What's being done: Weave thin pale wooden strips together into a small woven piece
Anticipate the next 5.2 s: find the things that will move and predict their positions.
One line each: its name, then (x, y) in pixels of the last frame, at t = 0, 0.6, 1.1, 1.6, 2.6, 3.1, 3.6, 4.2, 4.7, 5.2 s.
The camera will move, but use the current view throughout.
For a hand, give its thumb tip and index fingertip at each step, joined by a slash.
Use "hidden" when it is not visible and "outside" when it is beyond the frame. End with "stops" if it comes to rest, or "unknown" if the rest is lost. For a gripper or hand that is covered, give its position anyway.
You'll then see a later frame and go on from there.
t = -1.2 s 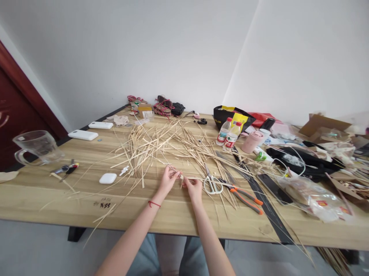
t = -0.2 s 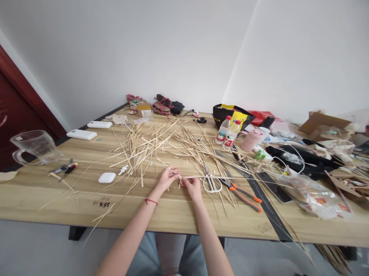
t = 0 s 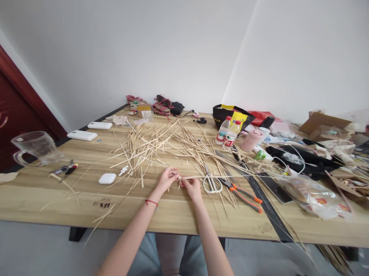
small woven piece of pale wooden strips: (179, 178) (180, 178) (181, 178) (181, 179) (182, 175) (184, 174) (185, 173) (185, 172) (184, 170) (181, 173)
left hand: (179, 175)/(177, 171) (180, 176)/(177, 172) (180, 176)/(177, 173) (181, 176)/(178, 173) (175, 173)/(175, 170) (173, 172)/(176, 176) (173, 169)/(175, 166) (180, 170)/(182, 170) (181, 164)/(185, 164) (182, 166)/(184, 171)
right hand: (182, 178)/(181, 178) (181, 179)/(182, 177) (183, 177)/(183, 176) (182, 177)/(183, 176) (186, 175)/(186, 174) (188, 175)/(187, 174) (187, 176)/(187, 175) (189, 174)/(188, 174) (186, 175)/(186, 173) (183, 177)/(183, 177)

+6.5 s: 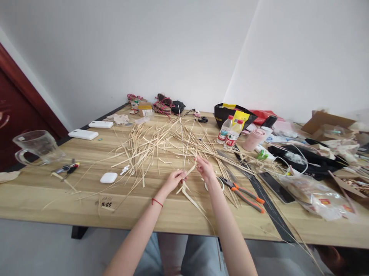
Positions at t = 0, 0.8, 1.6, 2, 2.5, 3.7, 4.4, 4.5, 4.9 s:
left hand: (187, 173)/(187, 180) (184, 171)/(186, 176) (184, 172)/(185, 174) (185, 173)/(187, 171) stops
right hand: (197, 159)/(196, 157) (202, 166)/(202, 163) (207, 166)/(204, 162) (201, 169)/(203, 166) (200, 169)/(204, 162) (202, 170)/(206, 163) (201, 174)/(208, 156) (205, 170)/(211, 158) (210, 166)/(214, 163)

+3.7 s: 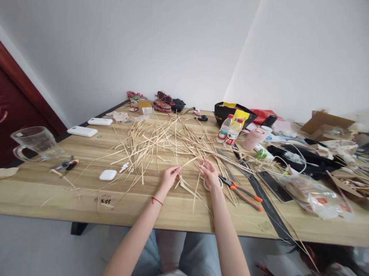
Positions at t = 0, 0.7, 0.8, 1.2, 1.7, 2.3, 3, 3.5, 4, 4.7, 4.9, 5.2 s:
small woven piece of pale wooden strips: (180, 175) (181, 175) (181, 175) (181, 175) (182, 176) (182, 175) (182, 175) (183, 174) (181, 174) (180, 173) (183, 170) (186, 170)
right hand: (201, 169)/(205, 161) (200, 172)/(208, 154) (204, 168)/(210, 156) (210, 165)/(213, 161) (206, 165)/(210, 162) (206, 168)/(210, 165) (195, 170)/(194, 165) (187, 174)/(187, 171) (188, 175)/(192, 175) (182, 177)/(179, 177) (185, 174)/(183, 174) (188, 171)/(187, 170)

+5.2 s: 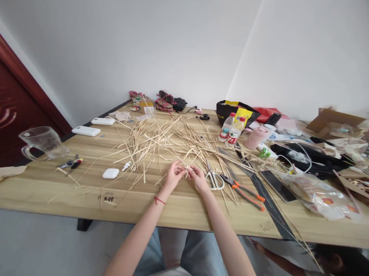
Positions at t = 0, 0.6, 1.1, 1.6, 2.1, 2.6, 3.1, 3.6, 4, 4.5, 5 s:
small woven piece of pale wooden strips: (187, 169) (195, 167) (193, 167) (189, 168) (195, 167) (195, 168) (189, 168) (194, 166) (193, 168) (189, 168) (189, 167)
left hand: (187, 172)/(183, 162) (187, 184)/(194, 172) (190, 175)/(190, 179) (189, 172)/(188, 172) (193, 184)/(191, 185) (193, 178)/(190, 183) (188, 172)/(187, 172) (191, 182)/(188, 183) (191, 180)/(191, 182) (188, 172)/(188, 172) (189, 173)/(189, 165)
right hand: (189, 170)/(188, 169) (198, 164)/(197, 168) (196, 166)/(194, 168) (190, 169)/(189, 170) (196, 166)/(195, 169) (196, 165)/(196, 168) (191, 168)/(190, 170) (195, 166)/(194, 169) (195, 167)/(193, 167) (190, 171)/(190, 168) (191, 169)/(189, 168)

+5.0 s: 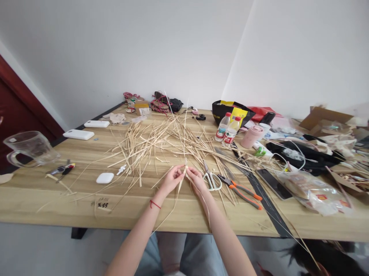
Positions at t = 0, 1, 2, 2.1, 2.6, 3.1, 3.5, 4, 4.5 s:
small woven piece of pale wooden strips: (186, 169) (184, 172) (181, 173) (180, 173) (182, 171) (184, 171) (185, 171) (183, 171) (179, 172)
left hand: (186, 175)/(185, 167) (185, 175)/(186, 167) (182, 171)/(182, 170) (182, 170)/(182, 171) (182, 171)/(183, 170) (185, 173)/(184, 164) (186, 175)/(185, 164) (181, 169)/(182, 167) (177, 167)/(174, 167)
right hand: (188, 171)/(186, 170) (186, 172)/(184, 170) (183, 174)/(180, 173) (183, 175)/(179, 173) (183, 172)/(182, 173) (186, 170)/(184, 171) (186, 170)/(184, 171) (184, 172)/(183, 173) (180, 176)/(179, 176)

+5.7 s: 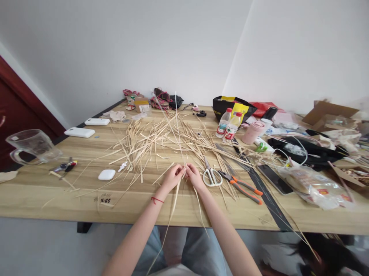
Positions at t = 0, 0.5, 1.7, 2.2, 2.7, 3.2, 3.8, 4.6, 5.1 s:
left hand: (186, 170)/(184, 173) (187, 171)/(187, 176) (181, 167)/(173, 165) (179, 166)/(179, 160) (179, 165)/(182, 165) (180, 167)/(181, 168) (181, 167)/(181, 166) (181, 167)/(180, 166) (180, 164)/(179, 164)
right hand: (186, 166)/(185, 168) (187, 166)/(186, 167) (182, 170)/(181, 172) (180, 173)/(178, 174) (184, 174)/(181, 173) (183, 175)/(180, 176) (182, 174)/(179, 173) (183, 174)/(180, 173) (185, 169)/(183, 166)

